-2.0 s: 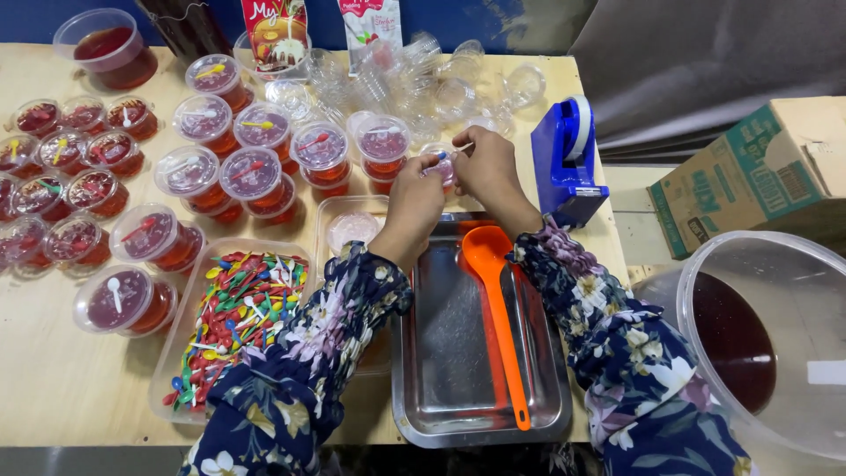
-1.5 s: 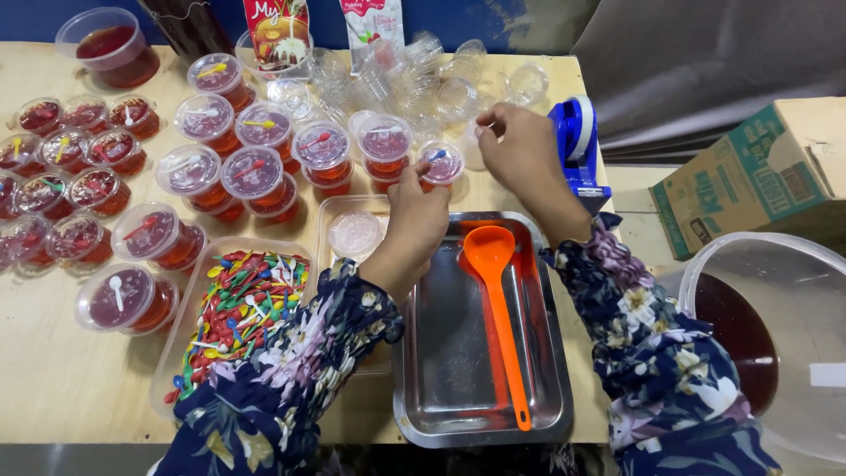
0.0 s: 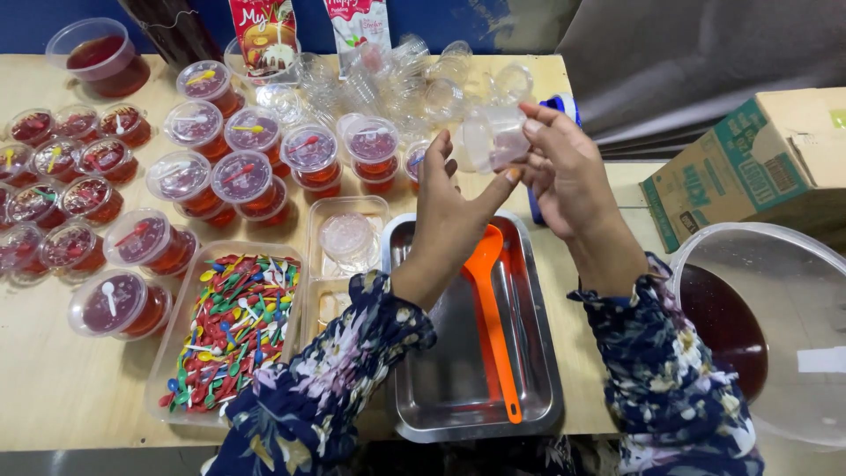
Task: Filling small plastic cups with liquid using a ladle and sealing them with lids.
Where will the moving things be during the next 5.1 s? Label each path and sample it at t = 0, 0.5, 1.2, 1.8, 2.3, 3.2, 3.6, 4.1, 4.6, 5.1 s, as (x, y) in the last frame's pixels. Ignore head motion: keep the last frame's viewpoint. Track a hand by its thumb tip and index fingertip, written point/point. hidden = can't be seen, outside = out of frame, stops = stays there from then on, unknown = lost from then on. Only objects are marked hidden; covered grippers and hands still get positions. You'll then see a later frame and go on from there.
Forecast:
orange plastic ladle: (492, 304) (492, 304) (508, 304) (724, 269) (735, 280) (681, 305) (693, 292) (683, 304) (704, 284) (688, 302)
small clear plastic cup: (494, 138) (446, 210) (445, 226) (443, 225) (459, 185) (450, 194) stops
left hand: (519, 177)/(444, 132) (471, 247)/(429, 174) (454, 254)/(436, 191) (457, 253)/(434, 189) (474, 214)/(441, 154) (467, 224)/(430, 162) stops
right hand: (531, 124)/(526, 109) (503, 281)/(487, 260) (502, 327)/(495, 317) (814, 254)/(819, 268) (748, 268)/(737, 281) (661, 332)/(683, 334) (679, 306)/(682, 297) (669, 320)/(682, 324) (681, 289)/(690, 285) (675, 316)/(688, 320)

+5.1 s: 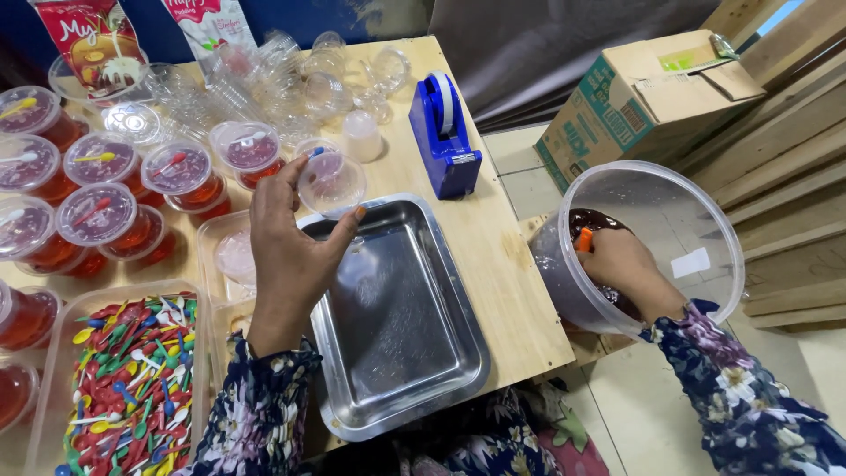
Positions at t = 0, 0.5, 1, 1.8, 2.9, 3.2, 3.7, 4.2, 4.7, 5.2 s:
orange plastic ladle: (583, 241) (592, 220) (581, 245) (584, 236) (593, 218) (605, 218) (657, 215) (672, 216) (675, 221) (678, 221)
left hand: (357, 210)/(302, 155) (358, 210)/(302, 154) (358, 211)/(303, 155) (360, 212)/(305, 156) (364, 213)/(308, 158) (365, 211)/(307, 157) (368, 211)/(312, 156) (366, 210)/(316, 156) stops
right hand: (575, 256)/(586, 257) (574, 224)/(573, 216) (569, 260)/(582, 260) (572, 242)/(569, 233) (582, 226)/(581, 222) (616, 200)/(607, 209) (703, 187)/(677, 204) (732, 193)/(704, 204) (734, 199)/(703, 210) (737, 196)/(703, 211)

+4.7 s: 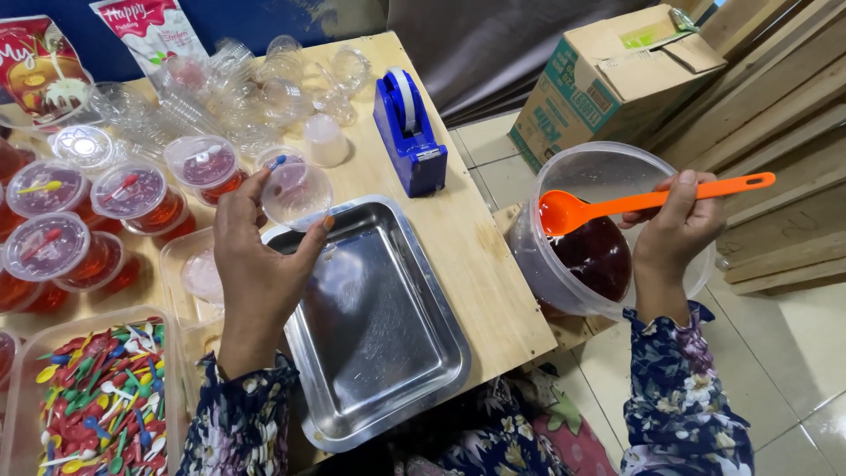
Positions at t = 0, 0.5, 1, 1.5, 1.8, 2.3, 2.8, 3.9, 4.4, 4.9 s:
orange plastic ladle: (638, 202) (641, 202) (664, 194) (602, 172) (517, 177) (423, 217) (402, 241) (636, 224) (595, 238) (572, 249)
small clear plastic cup: (296, 196) (299, 195) (312, 206) (335, 227) (340, 232) (335, 236) (335, 237) (334, 238) (331, 234) (326, 232)
left hand: (326, 218)/(269, 169) (328, 220)/(270, 168) (335, 230)/(289, 174) (352, 254)/(320, 195) (353, 261)/(328, 203) (354, 268)/(327, 206) (356, 267)/(324, 210) (349, 264)/(324, 211) (350, 258)/(318, 207) (343, 253)/(321, 216)
right hand: (691, 175)/(664, 189) (695, 172)/(664, 190) (729, 174)/(699, 188) (685, 148)/(651, 169) (567, 147)/(547, 165) (452, 210)/(441, 216) (426, 259)/(419, 254) (675, 205)/(661, 215) (605, 222)/(597, 244) (582, 229)/(579, 239)

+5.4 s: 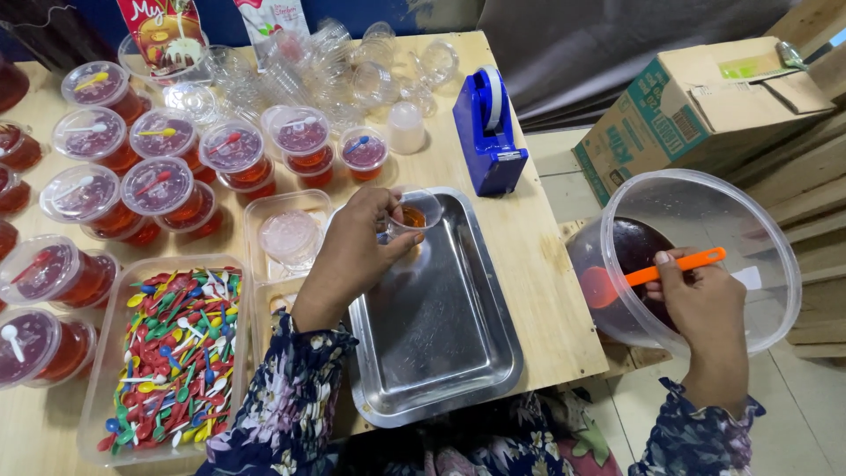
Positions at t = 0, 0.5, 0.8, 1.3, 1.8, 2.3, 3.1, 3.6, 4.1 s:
orange plastic ladle: (648, 275) (645, 275) (678, 268) (716, 267) (720, 267) (719, 269) (722, 271) (721, 271) (748, 253)
small clear plastic cup: (412, 216) (413, 216) (414, 213) (416, 218) (416, 218) (416, 219) (418, 221) (418, 225) (418, 232)
left hand: (418, 237)/(397, 227) (417, 245)/(396, 238) (419, 242)/(397, 227) (421, 249)/(393, 240) (425, 245)/(409, 207) (424, 247)/(405, 178) (425, 250)/(410, 185) (426, 255)/(414, 193) (424, 263)/(414, 199)
right hand: (663, 256)/(657, 265) (666, 255)/(658, 261) (725, 250)/(706, 261) (771, 261)/(746, 265) (776, 261)/(748, 267) (770, 264)/(749, 267) (774, 264)/(752, 269) (777, 266)/(750, 270) outside/(812, 269)

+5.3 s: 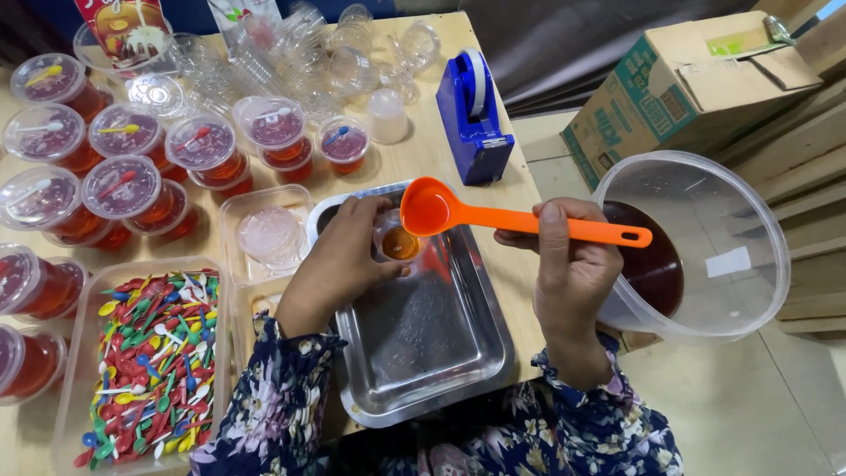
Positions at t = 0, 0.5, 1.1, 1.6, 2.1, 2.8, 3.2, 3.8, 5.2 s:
orange plastic ladle: (513, 219) (474, 237) (538, 223) (725, 240) (626, 256) (654, 253) (673, 250) (677, 251) (680, 251)
left hand: (407, 269)/(390, 203) (408, 266)/(392, 206) (416, 266)/(383, 206) (382, 235)/(382, 214) (374, 237)/(382, 209) (371, 234)/(380, 206) (372, 231)/(379, 207) (376, 231)/(380, 208) (413, 264)/(397, 203)
right hand: (552, 208)/(542, 211) (501, 246)/(500, 246) (578, 217)/(568, 223) (761, 225)/(749, 232) (643, 243)/(636, 246) (690, 235)/(677, 243) (718, 232)/(697, 241) (725, 235)/(706, 243) (727, 235)/(710, 243)

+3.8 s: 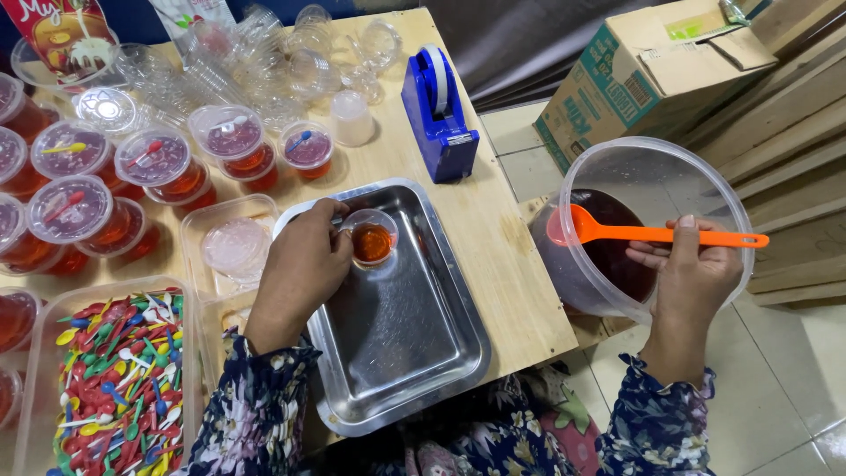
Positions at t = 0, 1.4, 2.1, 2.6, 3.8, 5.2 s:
orange plastic ladle: (644, 234) (647, 235) (683, 231) (683, 206) (429, 237) (433, 260)
left hand: (342, 234)/(347, 211) (383, 265)/(364, 204) (378, 264)/(364, 204) (378, 263)/(359, 205) (379, 262)/(349, 207) (375, 265)/(353, 202)
right hand: (688, 215)/(671, 224) (690, 215)/(674, 224) (734, 219)/(716, 228) (766, 202)/(753, 210) (443, 262)/(445, 254) (427, 299)/(441, 285)

